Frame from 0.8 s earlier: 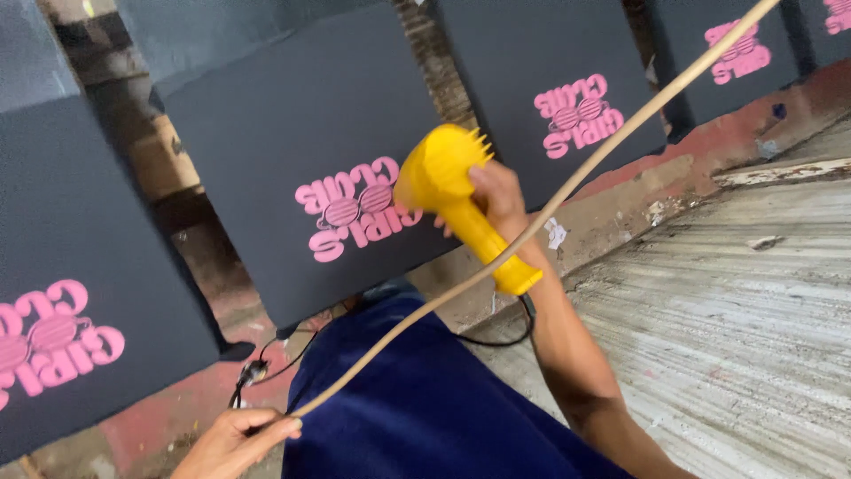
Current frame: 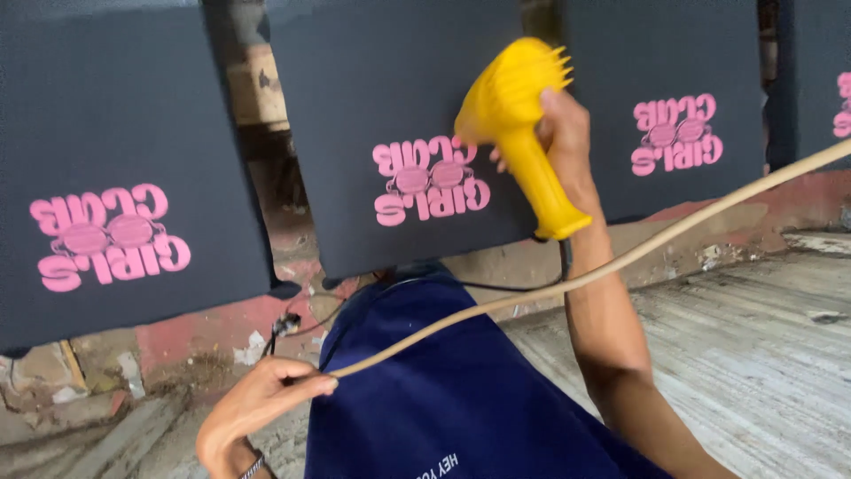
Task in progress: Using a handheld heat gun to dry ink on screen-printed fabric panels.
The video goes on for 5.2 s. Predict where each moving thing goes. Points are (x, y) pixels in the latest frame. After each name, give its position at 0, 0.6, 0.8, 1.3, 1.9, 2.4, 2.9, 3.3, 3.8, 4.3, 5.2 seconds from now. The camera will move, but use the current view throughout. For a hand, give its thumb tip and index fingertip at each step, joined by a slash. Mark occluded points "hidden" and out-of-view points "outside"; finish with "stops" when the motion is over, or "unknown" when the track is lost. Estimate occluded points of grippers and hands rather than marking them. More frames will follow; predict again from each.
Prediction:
yellow heat gun: (515, 122) (495, 100) (373, 135) (39, 249) outside outside outside outside outside outside outside
beige extension cord with taped socket: (585, 279) (534, 301) (519, 308) outside outside (115, 451) outside outside outside outside outside
right hand: (545, 94)/(508, 93) (576, 83)/(493, 59) (443, 118)/(359, 109) (13, 239)/(46, 212) outside outside outside outside outside outside outside

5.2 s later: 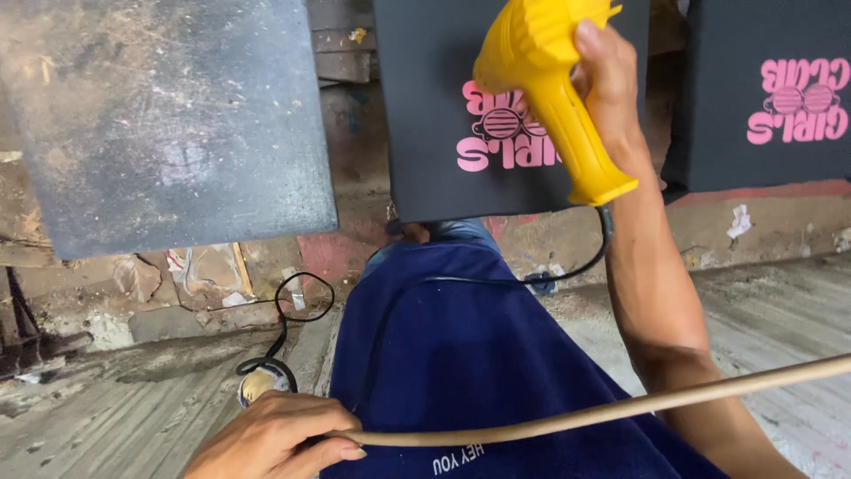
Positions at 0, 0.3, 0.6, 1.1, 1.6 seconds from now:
yellow heat gun: (545, 77) (565, 87) (575, 84) (620, 99) (619, 89)
beige extension cord with taped socket: (598, 414) (597, 411) (596, 398) (601, 376) (603, 376)
left hand: (357, 448)/(357, 444) (355, 440)/(355, 438) (349, 432)/(352, 428) (347, 419)/(349, 418) (357, 410)/(352, 417)
right hand: (585, 40)/(536, 30) (609, 50)/(558, 41) (620, 49)/(584, 48) (660, 56)/(612, 55) (671, 39)/(621, 32)

